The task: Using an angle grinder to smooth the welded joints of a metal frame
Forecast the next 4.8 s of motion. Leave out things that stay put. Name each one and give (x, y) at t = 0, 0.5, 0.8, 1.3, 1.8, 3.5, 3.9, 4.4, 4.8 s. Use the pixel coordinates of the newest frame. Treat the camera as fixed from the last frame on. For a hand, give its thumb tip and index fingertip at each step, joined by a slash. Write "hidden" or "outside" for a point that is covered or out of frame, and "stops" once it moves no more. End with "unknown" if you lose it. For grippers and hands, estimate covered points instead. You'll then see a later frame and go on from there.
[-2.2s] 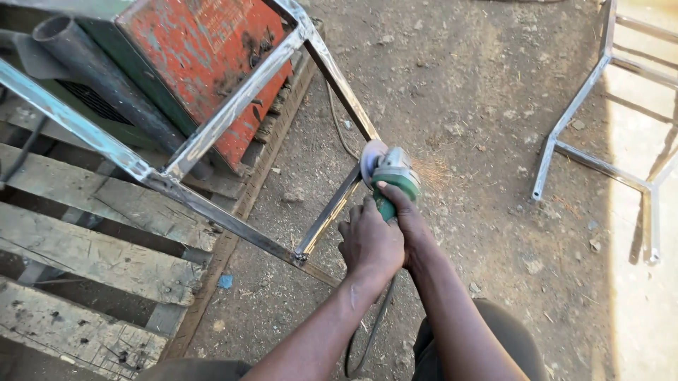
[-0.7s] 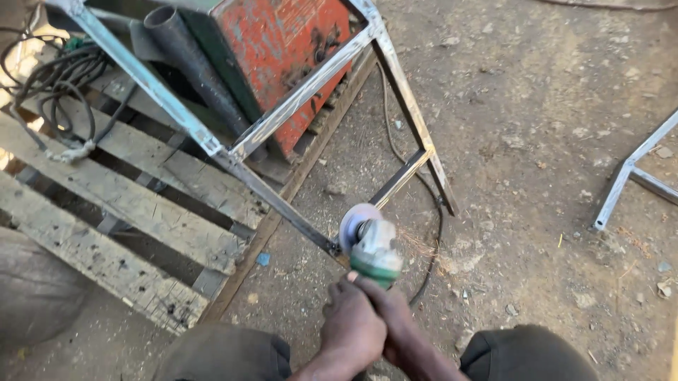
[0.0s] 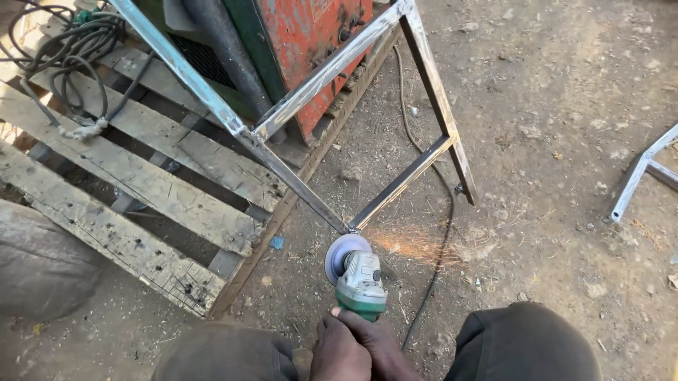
green angle grinder: (360, 288) (360, 286) (356, 282) (355, 282) (347, 271) (300, 252) (282, 230) (328, 271) (341, 283)
left hand: (347, 323)/(336, 305) (344, 332)/(338, 316) (345, 332)/(334, 318) (343, 323)/(334, 313) (338, 317)/(326, 310) (249, 265)/(266, 262) (261, 269)/(258, 239) (307, 307)/(309, 289) (312, 323)/(314, 293)
right hand: (334, 311)/(336, 307) (334, 309)/(336, 309) (331, 308)/(335, 309) (327, 307)/(331, 302) (322, 301)/(328, 288) (278, 270)/(290, 265) (249, 244)/(264, 231) (300, 280)/(297, 294) (312, 292)/(328, 290)

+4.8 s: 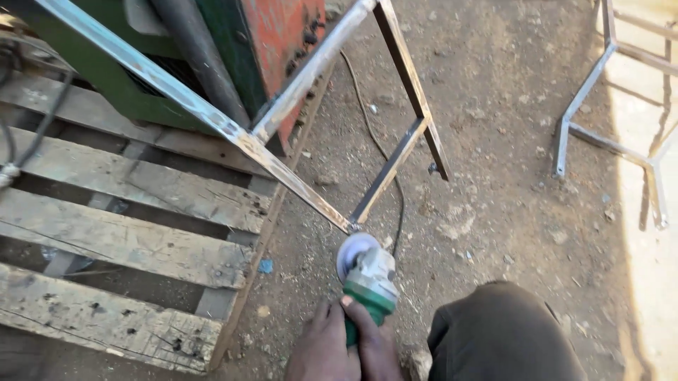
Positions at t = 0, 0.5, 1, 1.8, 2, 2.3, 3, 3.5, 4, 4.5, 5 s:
green angle grinder: (370, 286) (373, 275) (371, 275) (375, 271) (375, 270) (375, 269) (375, 268) (373, 261) (372, 269) (364, 280) (368, 272)
left hand: (350, 337)/(340, 305) (359, 332)/(350, 310) (356, 332)/(346, 306) (363, 328)/(354, 308) (363, 326)/(351, 296) (364, 325)/(350, 295) (364, 325)/(351, 300) (363, 321)/(352, 297) (359, 327)/(342, 297) (345, 345)/(329, 302) (354, 333)/(339, 300)
right hand: (348, 301)/(358, 297) (351, 290)/(350, 302) (349, 292)/(347, 300) (354, 286)/(352, 294) (355, 286)/(354, 295) (355, 285)/(354, 293) (355, 283)/(352, 290) (353, 281)/(352, 285) (353, 283)/(353, 292) stops

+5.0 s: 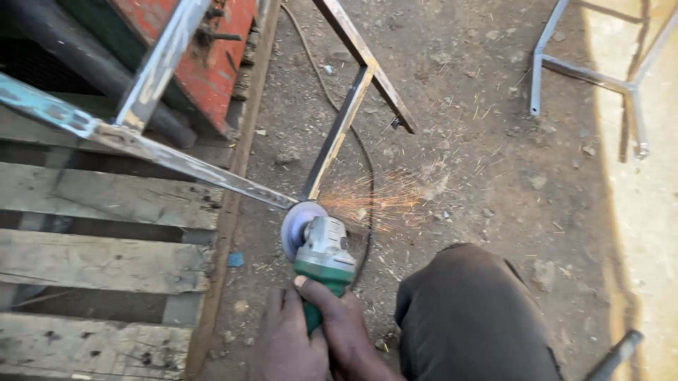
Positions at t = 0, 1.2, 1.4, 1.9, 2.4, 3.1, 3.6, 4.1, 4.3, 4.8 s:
green angle grinder: (324, 259) (321, 262) (322, 262) (324, 260) (324, 251) (330, 257) (330, 252) (328, 247) (326, 247) (317, 245)
left hand: (318, 326)/(299, 294) (309, 328)/(297, 295) (310, 328)/(296, 292) (313, 325)/(298, 292) (313, 320)/(302, 287) (319, 317)/(302, 282) (317, 314)/(300, 277) (317, 306)/(296, 266) (317, 304)/(297, 263) (317, 314)/(294, 276)
right hand: (301, 281)/(306, 287) (297, 283)/(299, 292) (299, 281)/(299, 290) (300, 280)/(300, 291) (299, 274)/(302, 280) (306, 275)/(305, 287) (308, 269)/(303, 279) (307, 264)/(300, 273) (305, 263)/(300, 272) (297, 267)/(295, 270)

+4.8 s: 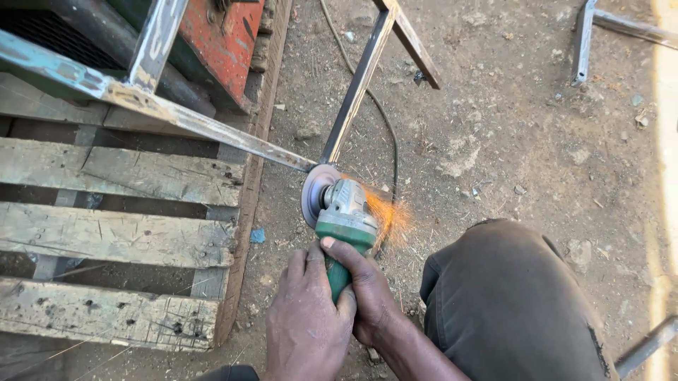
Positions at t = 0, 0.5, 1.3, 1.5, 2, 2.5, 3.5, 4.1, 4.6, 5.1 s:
green angle grinder: (346, 220) (345, 216) (347, 217) (347, 219) (347, 217) (347, 216) (347, 210) (339, 208) stops
left hand: (347, 290)/(322, 251) (351, 282)/(322, 246) (347, 283)/(321, 246) (345, 284)/(321, 245) (346, 281)/(323, 249) (346, 278)/(323, 249) (349, 272)/(322, 244) (342, 273)/(315, 239) (344, 277)/(312, 243) (337, 270)/(316, 245)
right hand: (327, 242)/(324, 245) (326, 240)/(326, 245) (327, 238)/(322, 244) (326, 239)/(323, 246) (328, 238)/(324, 242) (326, 237)/(321, 243) (329, 232)/(324, 235) (320, 231)/(315, 234) (318, 231)/(318, 233) (316, 230)/(315, 228)

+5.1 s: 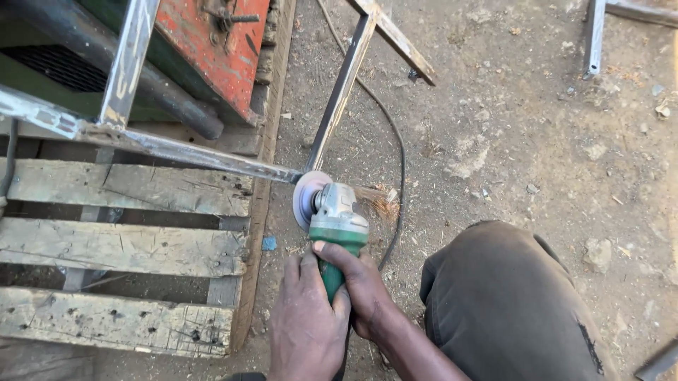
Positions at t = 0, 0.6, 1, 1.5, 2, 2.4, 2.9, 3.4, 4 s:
left hand: (342, 285)/(320, 259) (339, 282)/(319, 264) (339, 284)/(315, 262) (338, 281)/(315, 258) (336, 280)/(318, 260) (340, 286)/(313, 260) (332, 286)/(315, 261) (331, 285)/(314, 260) (325, 293)/(317, 263)
right hand: (318, 246)/(319, 243) (313, 248)/(314, 244) (313, 251)/(310, 253) (312, 248)/(311, 251) (313, 246)/(312, 246) (313, 250)/(312, 255) (308, 250)/(309, 254) (309, 253)/(312, 260) (308, 255)/(312, 262)

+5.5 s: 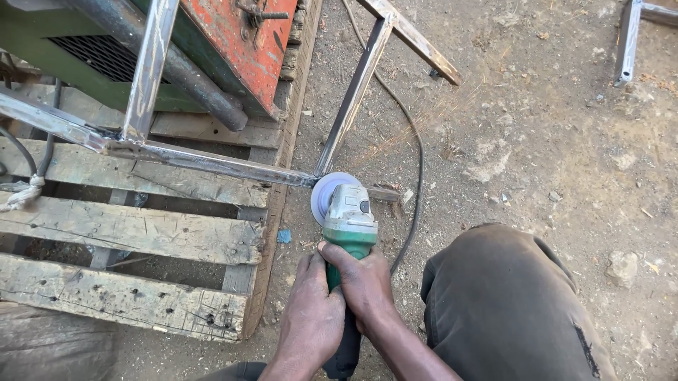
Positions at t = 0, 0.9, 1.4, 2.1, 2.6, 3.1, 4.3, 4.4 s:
green angle grinder: (350, 228) (346, 227) (346, 227) (337, 235) (322, 251) (310, 262) (315, 248) (315, 246)
welded square-tube metal frame with blue paint patches: (153, 51) (153, 51) (153, 51) (134, 4) (113, 64) (109, 84) stops
left hand: (338, 283)/(333, 258) (335, 284)/(328, 253) (332, 284)/(327, 255) (181, 132)/(168, 132) (148, 146)/(147, 138) (287, 258)/(287, 289) (317, 261)/(306, 270) (316, 259)/(300, 271)
right hand: (323, 247)/(329, 253) (320, 248)/(324, 249) (319, 246)/(324, 250) (311, 251)/(327, 240) (300, 272)/(308, 270) (289, 284)/(295, 275) (307, 267)/(314, 260) (310, 262)/(315, 257)

